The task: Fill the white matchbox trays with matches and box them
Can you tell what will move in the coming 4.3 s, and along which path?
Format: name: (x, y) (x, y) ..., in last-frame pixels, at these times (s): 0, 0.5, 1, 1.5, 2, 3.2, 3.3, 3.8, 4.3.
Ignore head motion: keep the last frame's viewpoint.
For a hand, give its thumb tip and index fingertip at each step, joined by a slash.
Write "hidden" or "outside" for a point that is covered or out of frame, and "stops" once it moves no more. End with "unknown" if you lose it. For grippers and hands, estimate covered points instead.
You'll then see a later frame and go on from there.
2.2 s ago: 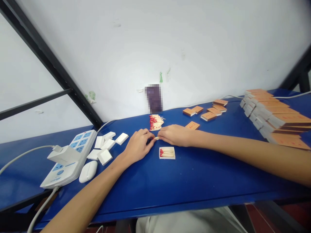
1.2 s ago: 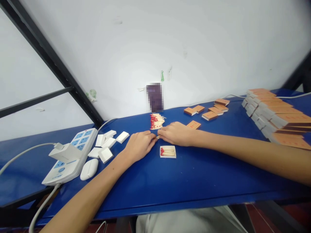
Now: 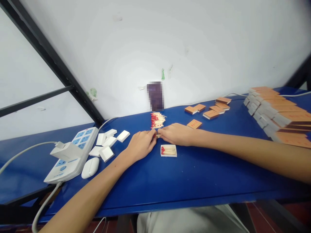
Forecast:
small bunch of red-tipped matches: (158, 135) (159, 135) (167, 149) (166, 151) hidden hidden hidden hidden hidden
left hand: (156, 137)/(154, 138) (158, 137)/(155, 138) (167, 151)/(164, 155) (163, 148)/(162, 146) (165, 150)/(161, 148) (152, 137)/(153, 129) (153, 137)/(153, 128) stops
right hand: (162, 137)/(163, 136) (163, 136)/(164, 135) (171, 150)/(181, 154) (174, 147)/(180, 154) (173, 148)/(175, 152) (166, 129)/(163, 127) (167, 125)/(163, 121) (167, 123)/(163, 119) (162, 123)/(162, 123)

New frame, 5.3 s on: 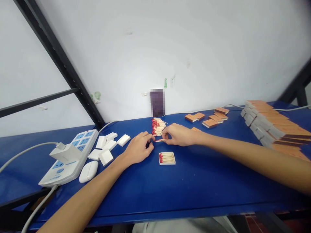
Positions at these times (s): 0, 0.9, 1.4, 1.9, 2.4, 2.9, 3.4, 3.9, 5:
left hand: (152, 143)/(155, 142) (158, 143)/(156, 146) (158, 143)/(158, 146) (160, 144)/(159, 147) (160, 143)/(158, 148) (159, 143)/(159, 147) (159, 142)/(158, 147) (160, 142)/(157, 148) (158, 139)/(154, 147)
right hand: (167, 142)/(167, 143) (165, 142)/(166, 144) (162, 143)/(163, 145) (159, 145)/(160, 146) (163, 145)/(162, 147) (166, 133)/(166, 134) (166, 133)/(167, 135) (166, 135)/(166, 135) (161, 139)/(163, 141)

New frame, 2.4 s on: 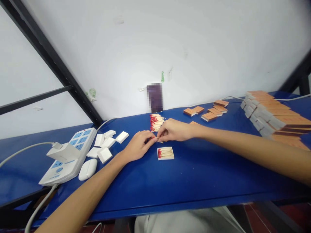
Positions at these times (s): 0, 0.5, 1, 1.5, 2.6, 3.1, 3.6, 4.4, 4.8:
small bunch of red-tipped matches: (159, 140) (159, 140) (158, 139) (158, 139) (158, 136) (164, 149) (164, 152) hidden hidden
left hand: (158, 138)/(156, 144) (157, 139)/(157, 143) (157, 138)/(156, 143) (157, 138)/(156, 144) (156, 135)/(152, 143) (165, 151)/(163, 155) (163, 156)/(165, 154) (161, 151)/(160, 150) (161, 152)/(157, 151)
right hand: (161, 140)/(161, 143) (164, 129)/(164, 130) (164, 129)/(165, 130) (164, 130)/(164, 130) (159, 135)/(161, 136) (172, 149)/(173, 152) (172, 150)/(175, 153) (169, 152)/(172, 152) (169, 152)/(171, 153)

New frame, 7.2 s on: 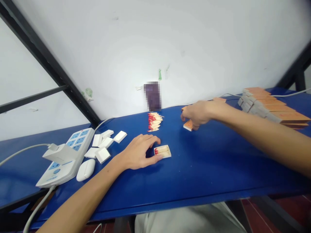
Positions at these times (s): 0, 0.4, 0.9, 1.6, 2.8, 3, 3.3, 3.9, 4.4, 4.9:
white matchbox tray with matches: (162, 152) (160, 146) (158, 147) hidden hidden hidden hidden hidden hidden hidden
orange matchbox sleeve: (183, 132) (181, 135) (169, 140) (161, 148) (279, 138) (302, 137) (302, 135) (293, 133) (292, 134) (302, 136)
empty white matchbox tray: (120, 137) (120, 137) (120, 137) (120, 137) (125, 134) (131, 136) (141, 139) stops
left hand: (162, 157)/(160, 146) (161, 154)/(155, 147) (161, 154)/(153, 149) (162, 161)/(151, 150) (127, 135)/(128, 130) (132, 139)/(138, 133) (143, 142)/(148, 137) (145, 142)/(149, 138) stops

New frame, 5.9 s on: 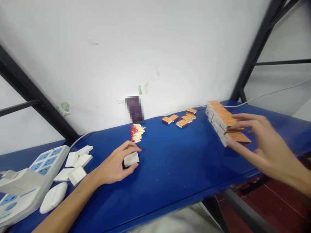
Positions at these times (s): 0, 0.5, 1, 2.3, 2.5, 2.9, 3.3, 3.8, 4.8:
orange matchbox sleeve: (167, 120) (165, 120) (157, 131) (160, 131) stops
left hand: (135, 161)/(141, 151) (108, 141)/(110, 138) (125, 148)/(131, 146) (107, 112)/(112, 117) (105, 96)/(108, 104) (122, 142)/(124, 144) (128, 147)/(131, 144) (129, 147)/(132, 148) (130, 147)/(133, 144)
right hand: (226, 140)/(231, 129) (165, 127)/(164, 123) (158, 134)/(157, 132) (139, 143)/(146, 144) (140, 143)/(147, 145) (141, 147)/(147, 149) (144, 144)/(143, 145) (142, 141)/(142, 142) (139, 143)/(140, 143)

